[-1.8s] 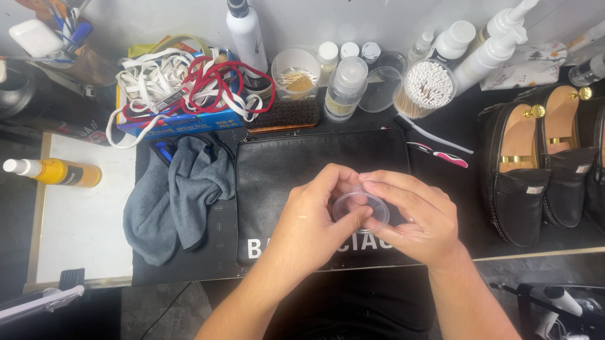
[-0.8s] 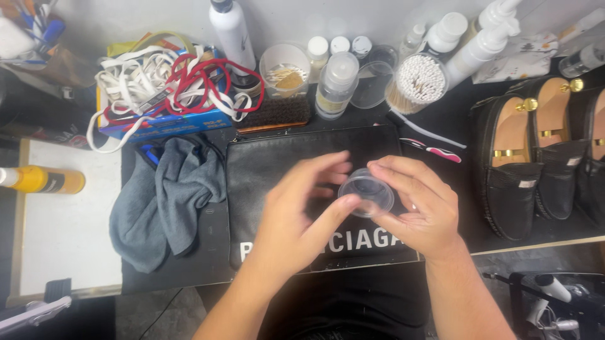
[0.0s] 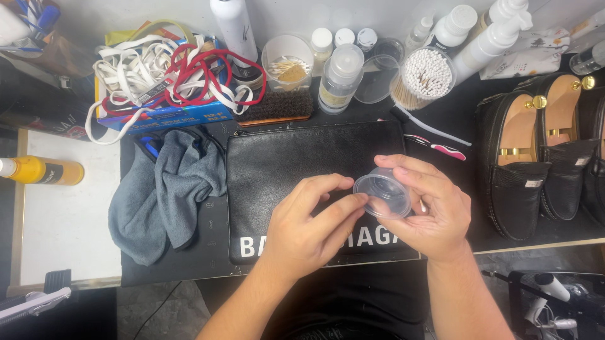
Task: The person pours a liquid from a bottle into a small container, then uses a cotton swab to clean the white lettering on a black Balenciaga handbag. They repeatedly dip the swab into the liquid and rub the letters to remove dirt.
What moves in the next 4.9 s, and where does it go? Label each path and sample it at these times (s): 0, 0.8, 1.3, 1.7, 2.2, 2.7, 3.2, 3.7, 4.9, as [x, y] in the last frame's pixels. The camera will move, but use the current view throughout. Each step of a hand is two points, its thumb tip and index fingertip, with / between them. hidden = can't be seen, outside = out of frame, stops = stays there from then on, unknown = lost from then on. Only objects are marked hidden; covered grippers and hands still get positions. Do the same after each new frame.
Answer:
small clear plastic cup: [382, 194] [360, 194] [356, 185] [345, 190] [312, 161] [332, 130] [342, 99] [337, 102] [337, 102]
clear plastic bottle: [339, 83] [339, 83] [339, 83] [339, 83] [339, 83] [417, 89] [404, 116] [391, 124] [396, 114]
clear spray cap with dip tube: [347, 59] [347, 59] [347, 59] [347, 59] [347, 59] [458, 57] [416, 98] [400, 111] [290, 73]
left hand: [359, 213]/[359, 198] [364, 224]/[366, 198] [353, 215]/[353, 193] [345, 176]/[341, 168] [313, 148]/[310, 150] [323, 117]/[323, 114] [346, 82]/[337, 73] [411, 134]/[422, 76] [290, 64]/[290, 55]
right hand: [371, 201]/[400, 171] [357, 220]/[364, 166] [358, 204]/[359, 163] [348, 204]/[357, 169] [337, 108]/[371, 54] [404, 102]/[444, 60] [378, 129]/[413, 91] [367, 139]/[397, 103] [380, 132]/[410, 86]

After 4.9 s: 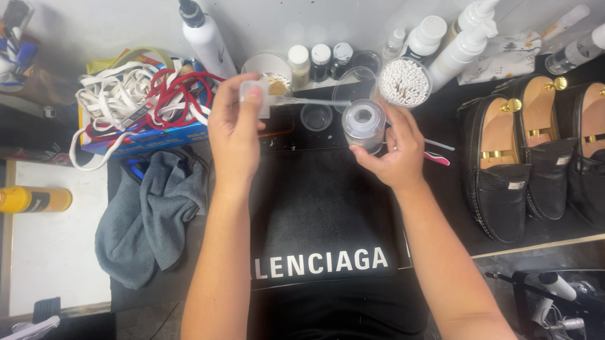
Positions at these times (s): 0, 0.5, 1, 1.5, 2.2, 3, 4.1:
clear plastic bottle: [365, 129] [350, 121] [340, 123] [336, 124] [334, 123] [330, 123] [330, 121]
clear spray cap with dip tube: [255, 98] [257, 133] stops
left hand: [254, 91]/[255, 81] [248, 128]/[253, 123] [253, 128]/[253, 124] stops
right hand: [352, 147]/[376, 102] [345, 141]/[353, 95] [342, 145]/[345, 98] [341, 144]/[340, 99] [339, 147]/[339, 98] [338, 145]/[335, 97] [338, 143]/[334, 95]

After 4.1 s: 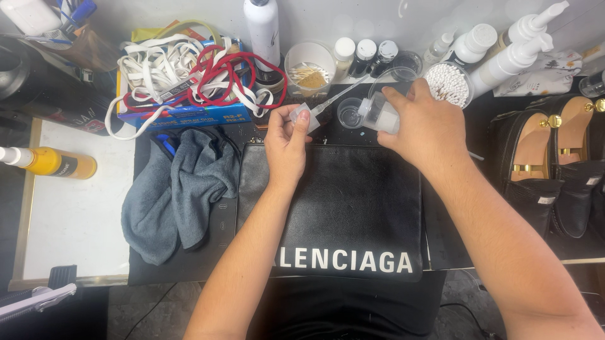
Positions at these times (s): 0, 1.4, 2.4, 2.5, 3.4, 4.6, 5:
clear plastic bottle: [382, 114] [403, 127] [449, 131] [471, 111] [531, 93] [492, 109] [492, 109]
clear spray cap with dip tube: [304, 117] [403, 102] [522, 106] [522, 85] [565, 71] [542, 86] [542, 86]
wooden brush with dark bristles: [290, 110] [290, 110] [290, 110] [290, 110] [290, 110] [289, 117] [232, 158]
left hand: [305, 113]/[300, 108] [392, 113]/[396, 68] [433, 114]/[449, 89] [421, 102]/[446, 82] [375, 128]/[351, 63] [277, 122]/[281, 100] [238, 180]/[209, 145]
right hand: [384, 138]/[387, 89] [372, 136]/[405, 89] [402, 140]/[446, 107] [423, 130]/[474, 101] [485, 104]/[540, 92] [430, 152]/[424, 147] [427, 150]/[432, 147]

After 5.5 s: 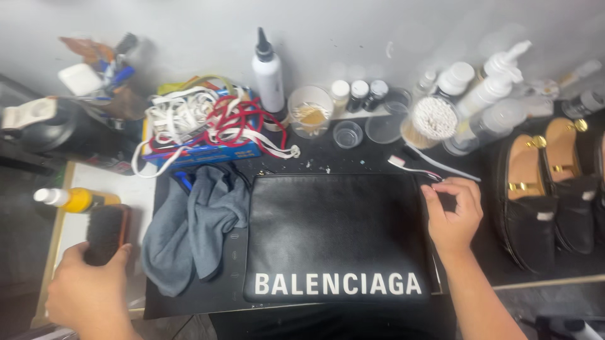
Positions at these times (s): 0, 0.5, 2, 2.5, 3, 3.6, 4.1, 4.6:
single wooden cotton swab: [434, 190] [415, 185] [430, 139] [425, 137] [379, 149] [354, 143] [352, 145] [349, 144]
left hand: [127, 248]/[85, 247] [169, 232]/[144, 230] [256, 181]/[243, 176] [247, 184]/[239, 180] [269, 196]/[244, 180] [270, 179]/[257, 172] stops
right hand: [428, 188]/[440, 190] [420, 190]/[429, 190] [442, 147]/[441, 145] [437, 138]/[438, 137] [390, 153]/[387, 148] [355, 144]/[357, 140] stops

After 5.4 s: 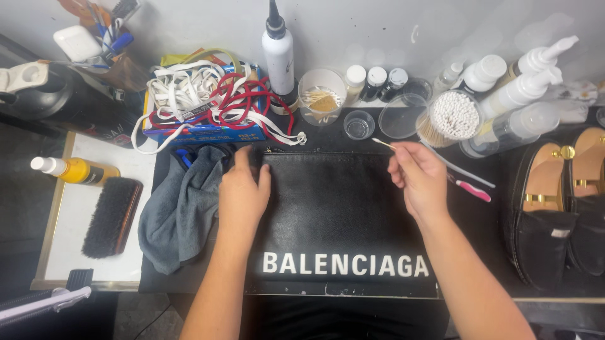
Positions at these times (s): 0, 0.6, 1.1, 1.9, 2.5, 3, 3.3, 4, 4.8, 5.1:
single wooden cotton swab: [389, 146] [411, 150] [413, 155] [400, 141] [367, 112] [367, 107] [367, 107] [523, 219] [499, 206] [497, 204]
bunch of cotton swabs with a tan sponge: [320, 101] [333, 111] hidden hidden hidden [330, 74] [336, 71] [403, 122] [471, 174] [471, 173]
left hand: [270, 164]/[251, 148] [325, 118]/[324, 116] [319, 112]/[319, 106] [320, 112]/[319, 107] [327, 116]/[323, 101] [328, 96]/[317, 82] [332, 95]/[323, 82] [460, 169]/[459, 170] [457, 169]/[457, 166] [466, 162]/[478, 149]
right hand: [400, 149]/[393, 146] [415, 160]/[420, 152] [412, 161]/[408, 156] [402, 145]/[393, 144] [374, 118]/[364, 122] [373, 115]/[362, 118] [373, 114]/[362, 118] [511, 224]/[503, 219] [495, 214]/[486, 209] [495, 213]/[486, 208]

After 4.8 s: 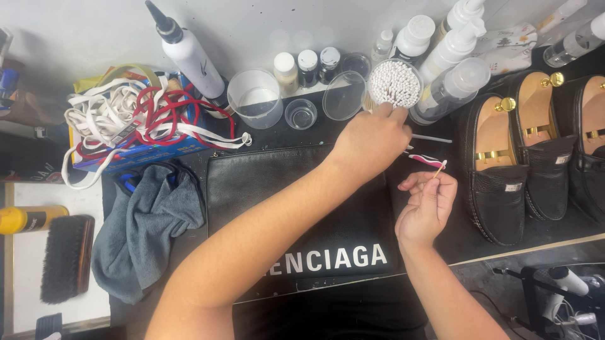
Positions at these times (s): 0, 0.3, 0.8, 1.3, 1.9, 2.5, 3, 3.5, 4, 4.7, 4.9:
single wooden cotton swab: [438, 172] [436, 170] [440, 172] [438, 178] [308, 114] [303, 119] [302, 185] [263, 229] [330, 220] [420, 198] [408, 187]
bunch of cotton swabs with a tan sponge: [405, 145] [402, 146] [404, 145] [373, 146] stops
left hand: [391, 143]/[391, 139] [398, 135]/[405, 119] [419, 138]/[416, 120] [435, 149]/[434, 139] [254, 189]/[254, 178] [223, 170]/[218, 161] [230, 177]/[199, 161] [228, 168]/[201, 152] [212, 218]/[188, 193] [264, 283]/[218, 228] [264, 280]/[220, 230]
right hand: [436, 180]/[427, 177] [435, 179]/[426, 176] [438, 180]/[431, 174] [436, 186]/[437, 180] [311, 116]/[312, 110] [306, 120]/[310, 119] [311, 186]/[311, 183] [269, 229]/[271, 224] [336, 228]/[336, 221] [426, 198]/[428, 203] [414, 192]/[417, 195]

